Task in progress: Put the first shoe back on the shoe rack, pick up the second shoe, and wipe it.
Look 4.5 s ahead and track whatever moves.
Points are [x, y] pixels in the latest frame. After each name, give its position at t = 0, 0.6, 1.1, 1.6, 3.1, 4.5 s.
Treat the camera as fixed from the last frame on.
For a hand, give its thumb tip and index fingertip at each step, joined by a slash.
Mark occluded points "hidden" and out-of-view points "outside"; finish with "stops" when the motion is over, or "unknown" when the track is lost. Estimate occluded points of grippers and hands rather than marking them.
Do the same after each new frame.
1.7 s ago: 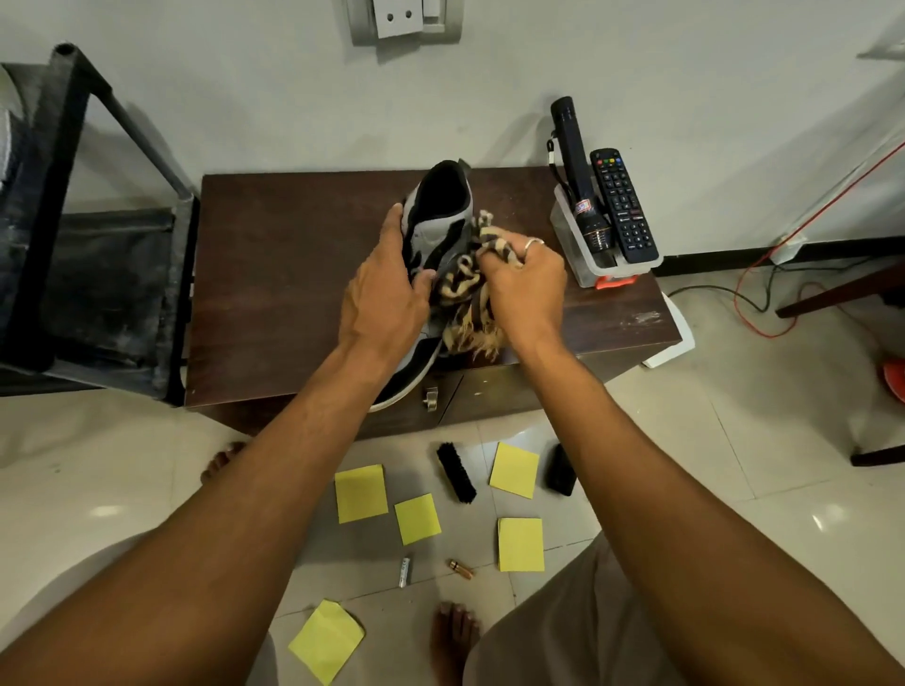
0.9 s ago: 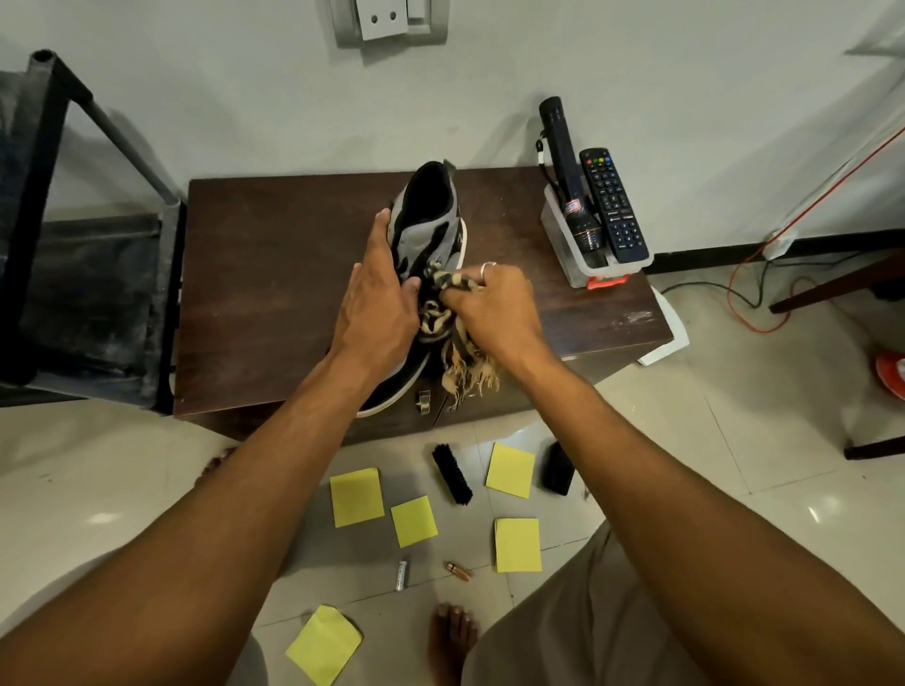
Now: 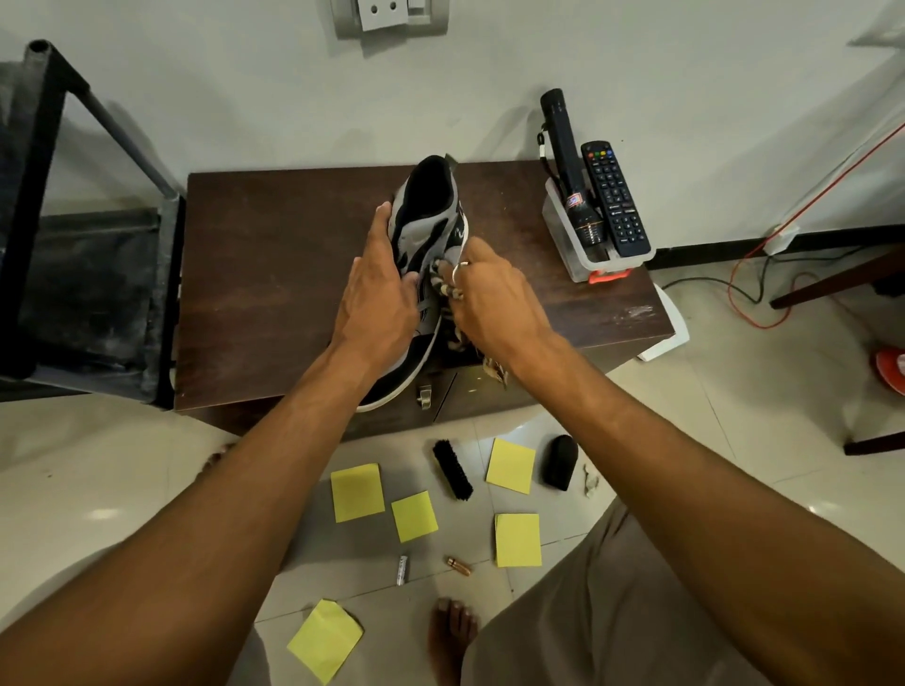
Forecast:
black and tan checkered cloth: [451, 300] [460, 322] [463, 268] [464, 279] [447, 282] [442, 298]
left hand: [411, 275]/[379, 202] [409, 280]/[380, 202] [447, 294]/[382, 204] [441, 295]/[384, 205] [447, 313]/[387, 206] [447, 305]/[380, 200]
right hand: [448, 279]/[451, 282] [444, 282]/[454, 278] [461, 232]/[459, 224] [473, 248]/[456, 238] [446, 262]/[444, 247] [443, 285]/[441, 278]

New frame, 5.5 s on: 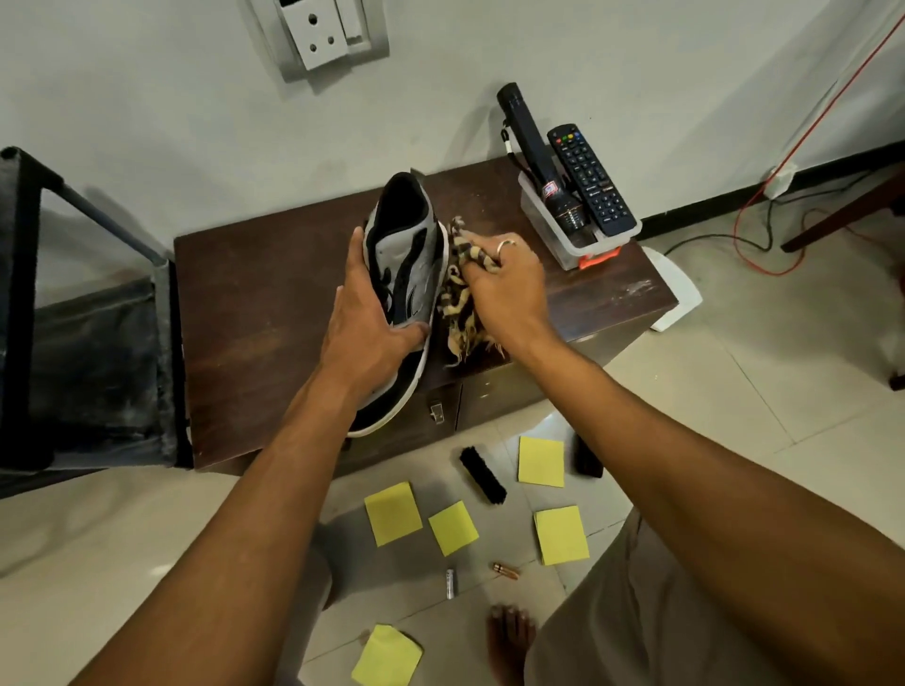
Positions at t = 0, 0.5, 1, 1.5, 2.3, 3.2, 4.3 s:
grey and black sneaker: [393, 294] [394, 299] [389, 301] [349, 293] [340, 302] stops
black and tan checkered cloth: [462, 291] [452, 346] [432, 332] [495, 311] [441, 305] [444, 307] [429, 313]
left hand: [430, 327]/[356, 226] [437, 339]/[358, 229] [428, 342]/[360, 219] [327, 319]/[328, 243] [416, 299]/[372, 222] [412, 302]/[369, 225] [404, 301]/[368, 227]
right hand: [466, 261]/[459, 239] [442, 322]/[429, 308] [432, 324]/[425, 317] [492, 285]/[484, 256] [446, 291]/[439, 264] [447, 296]/[439, 271] [431, 290]/[438, 248]

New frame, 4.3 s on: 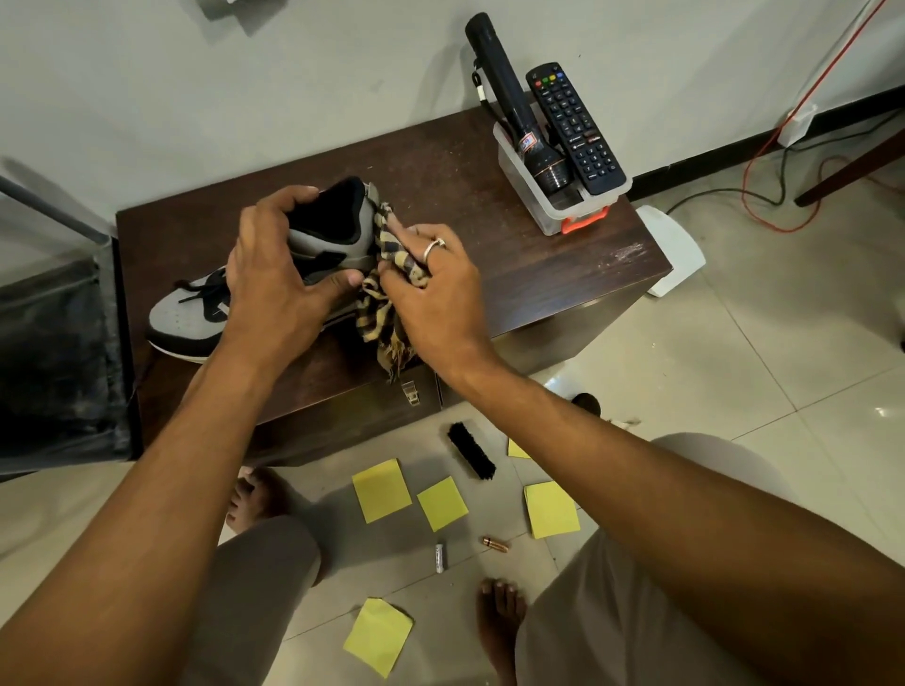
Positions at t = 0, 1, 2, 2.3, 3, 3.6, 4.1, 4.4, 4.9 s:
grey and black sneaker: [283, 280] [280, 279] [281, 279] [285, 280] [280, 278] [278, 279] [276, 281] [265, 306] [241, 313]
black and tan checkered cloth: [387, 290] [398, 277] [396, 312] [428, 290] [407, 263] [394, 281] [394, 268] [414, 250] [353, 315]
left hand: [359, 278]/[311, 193] [336, 273]/[313, 187] [342, 268]/[312, 183] [368, 204]/[318, 164] [365, 237]/[333, 188] [363, 247]/[334, 189] [365, 248]/[332, 194] [338, 232]/[325, 238] [274, 291]/[295, 264]
right hand: [387, 264]/[394, 216] [397, 273]/[394, 238] [388, 304]/[376, 283] [426, 252]/[422, 227] [407, 267]/[395, 228] [397, 292]/[382, 238] [403, 285]/[380, 243] [431, 264]/[405, 245] [363, 319]/[358, 311]

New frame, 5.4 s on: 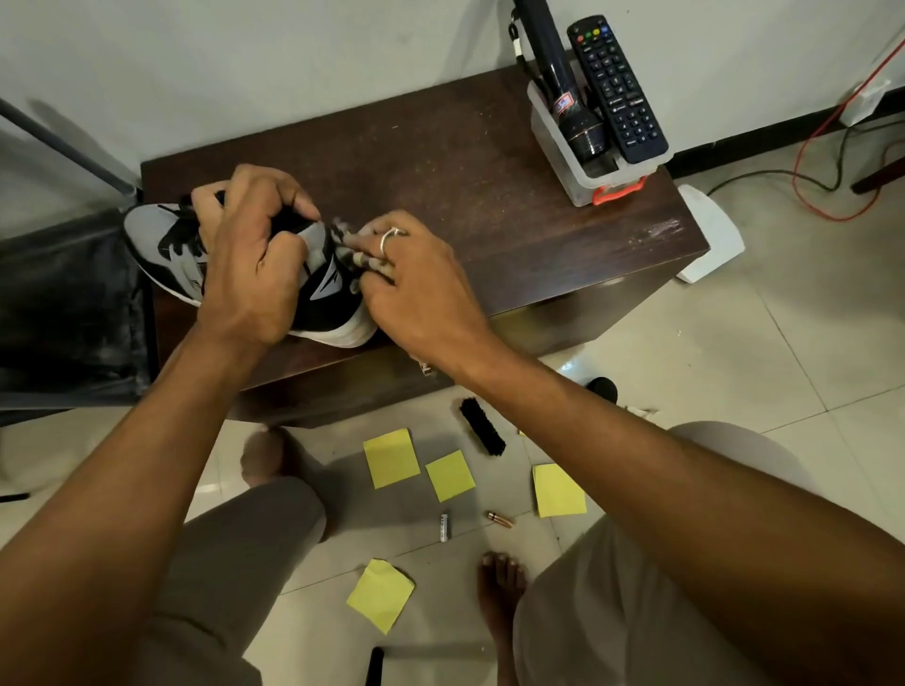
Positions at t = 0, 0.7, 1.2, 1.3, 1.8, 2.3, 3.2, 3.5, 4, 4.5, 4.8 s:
grey and black sneaker: [252, 269] [248, 266] [256, 262] [283, 253] [300, 248] [300, 247] [298, 248] [297, 247] [299, 248] [339, 245] [341, 246]
black and tan checkered cloth: [359, 260] [373, 267] [356, 285] [367, 273] [381, 293] [388, 311] [376, 315] [367, 297] [378, 305] [362, 288] [381, 287]
left hand: [289, 243]/[307, 213] [296, 241]/[317, 208] [308, 242]/[225, 190] [312, 261]/[258, 183] [318, 274]/[284, 185] [318, 271]/[289, 186] [313, 275]/[288, 190] [313, 276]/[282, 190] [313, 276]/[299, 192] [314, 291]/[338, 198] [324, 286]/[341, 194]
right hand: [374, 273]/[361, 273] [391, 271]/[381, 271] [367, 292]/[366, 299] [376, 272]/[379, 279] [387, 294]/[383, 300] [391, 294]/[363, 276] [397, 311]/[366, 290] [377, 304]/[345, 271] [385, 312]/[352, 277] [365, 296]/[350, 241] [390, 283]/[366, 263]

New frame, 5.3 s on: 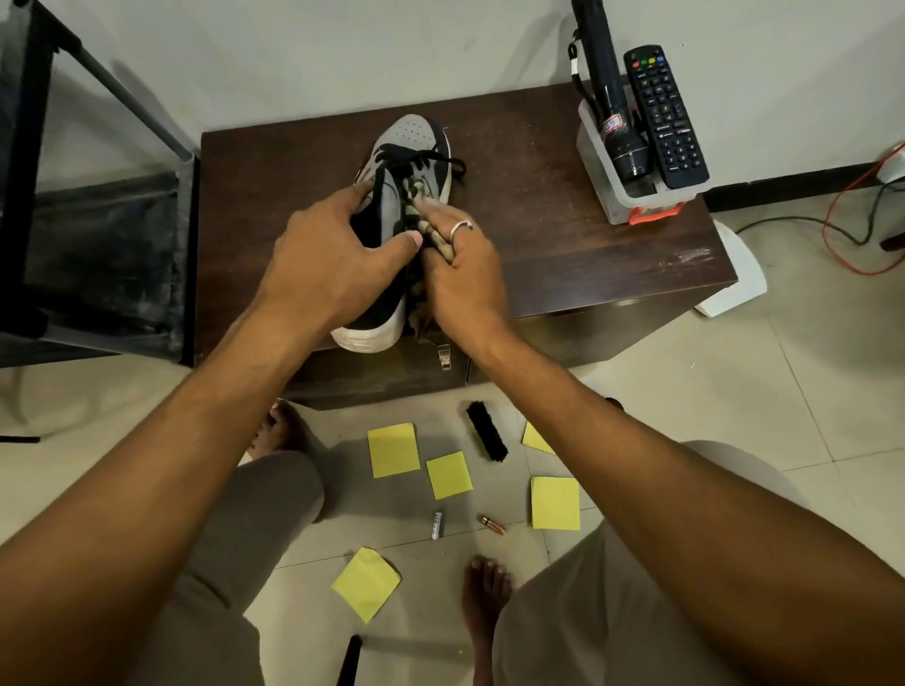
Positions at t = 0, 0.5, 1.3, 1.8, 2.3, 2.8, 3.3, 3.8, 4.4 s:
black and tan checkered cloth: [426, 252] [446, 218] [427, 256] [440, 222] [446, 256] [422, 267] [405, 224] [440, 213] [447, 207]
left hand: [421, 227]/[383, 182] [391, 231]/[397, 190] [397, 239]/[394, 154] [394, 250]/[394, 168] [383, 243]/[394, 169] [369, 245]/[378, 172] [366, 244]/[370, 166] [369, 226]/[382, 156] [373, 227]/[394, 160]
right hand: [435, 247]/[423, 200] [457, 230]/[443, 186] [440, 256]/[411, 211] [465, 228]/[434, 179] [469, 246]/[432, 216] [435, 273]/[410, 237] [422, 248]/[403, 202] [467, 226]/[438, 194] [469, 228]/[449, 179]

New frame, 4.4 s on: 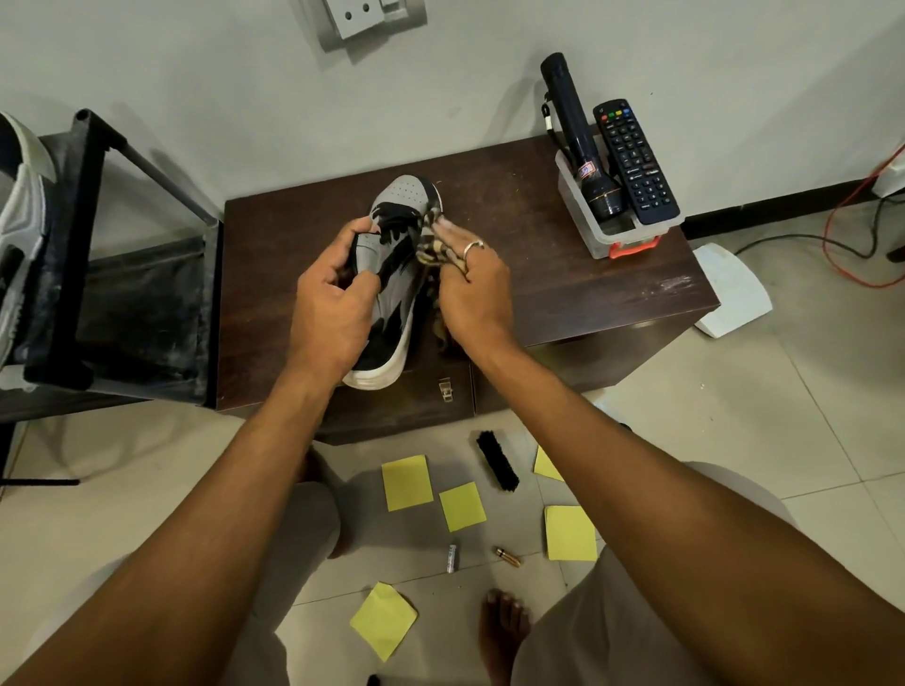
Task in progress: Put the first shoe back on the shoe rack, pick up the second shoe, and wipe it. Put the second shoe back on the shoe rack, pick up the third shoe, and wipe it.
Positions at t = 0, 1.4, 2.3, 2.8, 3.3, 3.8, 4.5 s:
grey and black sneaker: [392, 277] [383, 287] outside hidden hidden outside outside
black and tan checkered cloth: [437, 255] [458, 380] outside outside outside outside outside
left hand: [369, 277]/[383, 221] [385, 338]/[363, 315] outside unknown
right hand: [457, 272]/[438, 230] [427, 350]/[438, 326] outside outside outside outside outside

